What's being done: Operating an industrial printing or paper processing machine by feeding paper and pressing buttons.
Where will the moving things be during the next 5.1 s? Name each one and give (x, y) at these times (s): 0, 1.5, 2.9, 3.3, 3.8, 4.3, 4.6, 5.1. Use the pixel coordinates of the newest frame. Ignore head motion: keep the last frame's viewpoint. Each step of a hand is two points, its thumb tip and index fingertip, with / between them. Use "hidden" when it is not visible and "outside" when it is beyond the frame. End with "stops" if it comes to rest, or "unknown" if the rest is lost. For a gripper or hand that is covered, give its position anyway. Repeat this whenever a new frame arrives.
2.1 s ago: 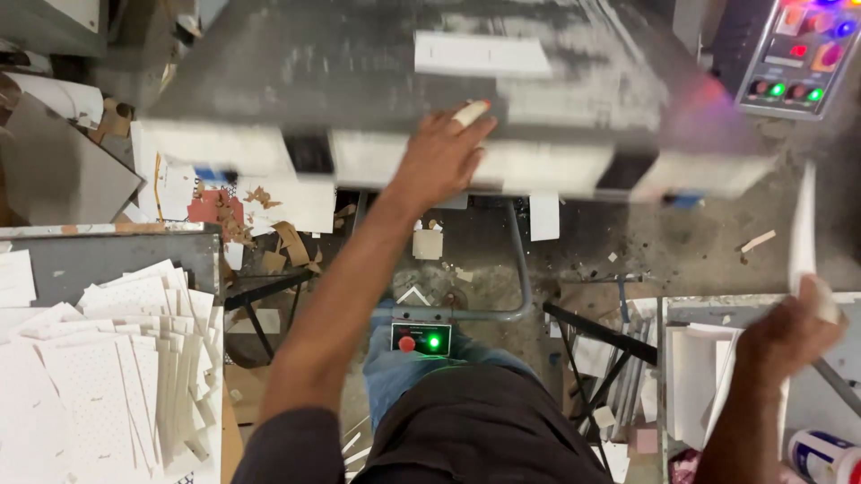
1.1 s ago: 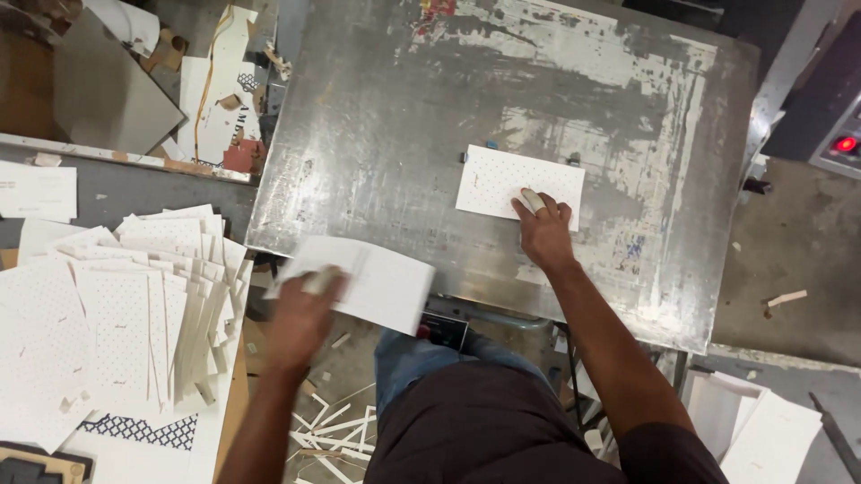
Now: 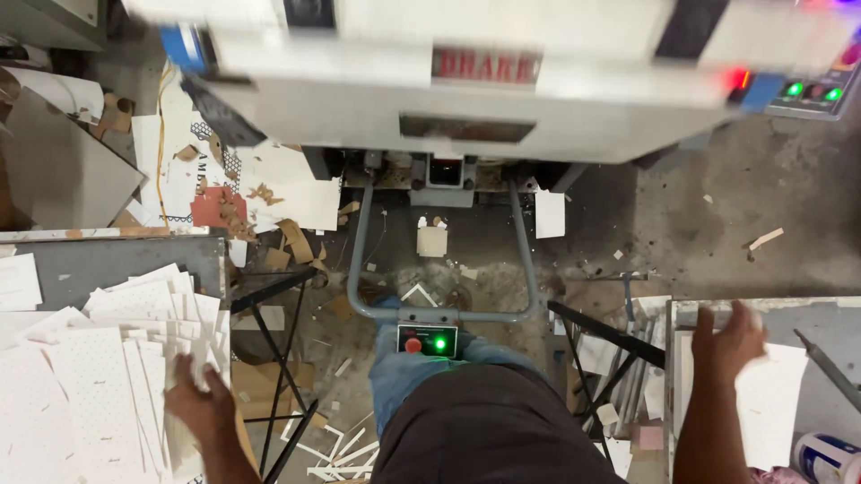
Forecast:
white dotted paper sheet: hidden (494, 83) (33, 400) (104, 385) stops
white dotted paper sheet: (764, 406) (831, 263) (476, 190) (504, 99) stops
white dotted paper sheet: hidden hidden (775, 396) (775, 396) (775, 396) (775, 396) (775, 398) (796, 199)
left hand: (212, 368)/(192, 356) (491, 179)/(497, 143) (60, 431)/(62, 417) (152, 392)/(150, 392) (199, 368)/(188, 352) (289, 304)/(287, 283) (321, 276)/(322, 253) (495, 174)/(501, 138)
right hand: (701, 308)/(738, 306) (825, 337)/(844, 325) (474, 221)/(481, 184) (560, 161)/(566, 135) (705, 385)/(773, 397) (722, 407)/(744, 417) (803, 421)/(788, 441) (790, 269)/(796, 242)

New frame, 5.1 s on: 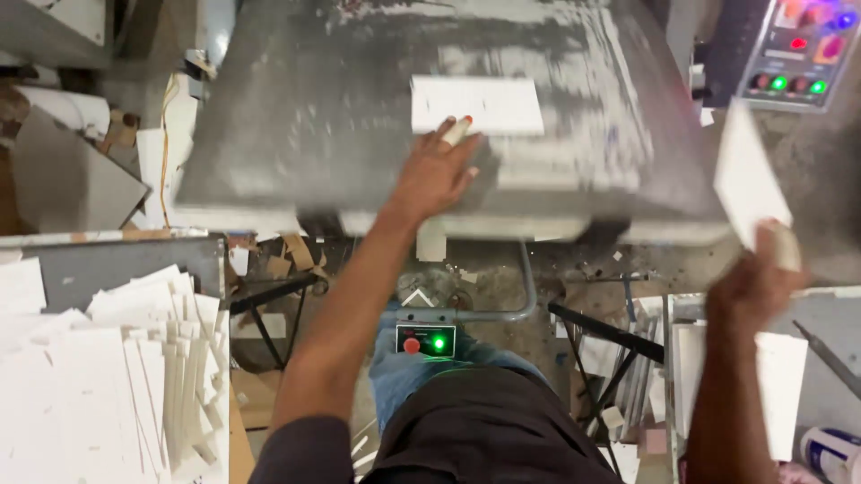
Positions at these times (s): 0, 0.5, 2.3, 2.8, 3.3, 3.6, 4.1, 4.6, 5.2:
white dotted paper sheet: (476, 106) (447, 265) (70, 398) (70, 398) (70, 398) (70, 398) (70, 398) (70, 398) hidden
white dotted paper sheet: (751, 181) (473, 199) hidden hidden hidden (466, 123) (441, 269) (268, 287) (91, 407)
white dotted paper sheet: (767, 397) (767, 397) (767, 397) (767, 397) (848, 286) (685, 156) (460, 183) (442, 181) (447, 107)
left hand: (469, 173)/(474, 139) (441, 308)/(440, 275) (250, 351)/(235, 329) (299, 302)/(294, 282) (404, 183)/(412, 161) (480, 181)/(468, 140) (431, 302)/(436, 276) (245, 317)/(248, 290) (165, 423)/(156, 414)
right hand: (756, 251)/(758, 224) (498, 231)/(481, 213) unknown

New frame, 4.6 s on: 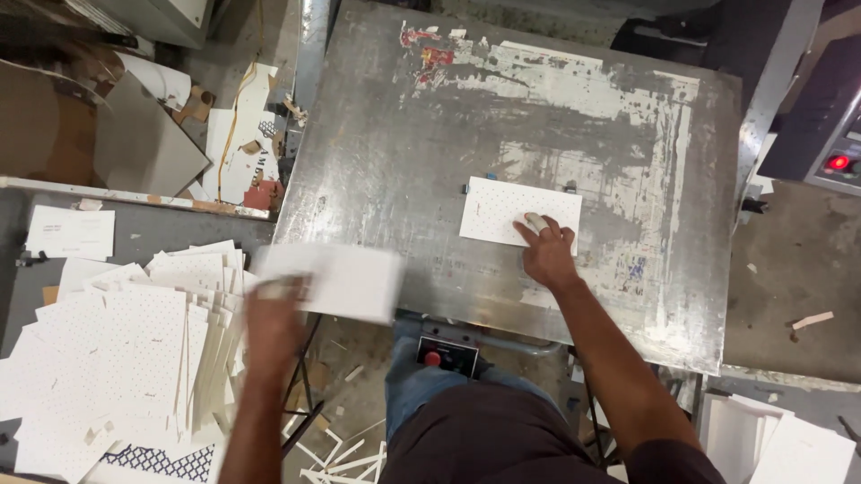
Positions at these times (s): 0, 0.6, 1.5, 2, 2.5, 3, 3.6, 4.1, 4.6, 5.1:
white dotted paper sheet: (326, 281) (129, 356) (132, 349) (132, 349) (132, 349) (132, 349) (132, 349) hidden hidden hidden
white dotted paper sheet: (521, 215) (562, 154) (562, 154) (562, 154) (562, 154) (495, 279) (263, 256) (203, 297) (152, 332) (152, 332)
white dotted paper sheet: (807, 453) (807, 453) (807, 453) outside (827, 246) (527, 222) (522, 206) (537, 197) hidden hidden
left hand: (288, 302)/(297, 276) (185, 384)/(178, 374) (287, 315)/(286, 293) (356, 280)/(359, 258) (545, 197)/(547, 157) (466, 324)/(475, 292) (232, 309)/(248, 280) unknown
right hand: (527, 251)/(517, 223) (559, 207)/(571, 179) outside outside (795, 286)/(796, 275) (537, 259)/(526, 238) (527, 243)/(517, 217) (521, 222)/(535, 191) (697, 276)/(714, 270) (734, 473)/outside

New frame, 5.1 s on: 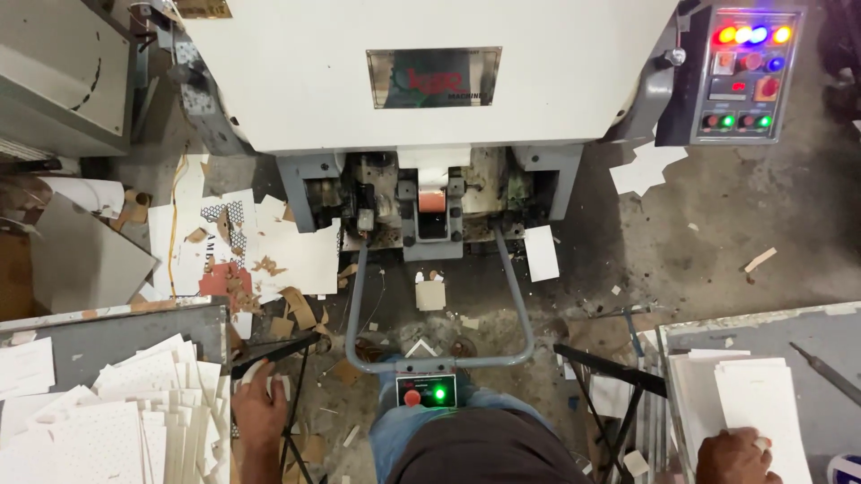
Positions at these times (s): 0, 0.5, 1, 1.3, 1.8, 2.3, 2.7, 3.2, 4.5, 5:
white dotted paper sheet: hidden hidden (454, 177) (455, 232) (407, 327) (72, 392) (86, 479) (81, 468) stops
white dotted paper sheet: (760, 417) (760, 417) (747, 416) (613, 225) (445, 229) (448, 227) (442, 151) (442, 151) (442, 151) (455, 261)
white dotted paper sheet: hidden hidden hidden (732, 402) (732, 402) (732, 402) (732, 402) (732, 402) hidden (546, 230)
left hand: (275, 377)/(269, 362) (322, 331)/(321, 315) (447, 249)/(449, 216) (464, 297)/(445, 254) (380, 355)/(397, 335) (90, 459)/(100, 442) outside/(147, 482) (231, 418)/(220, 398) (432, 258)/(445, 234) (462, 326)/(445, 279)
right hand: (725, 432)/(741, 443) (727, 449)/(736, 446) (789, 409)/(789, 415) (643, 260)/(642, 251) (477, 258)/(462, 240) (464, 258)/(460, 228) (503, 188)/(505, 165) (699, 397)/(769, 403) unknown

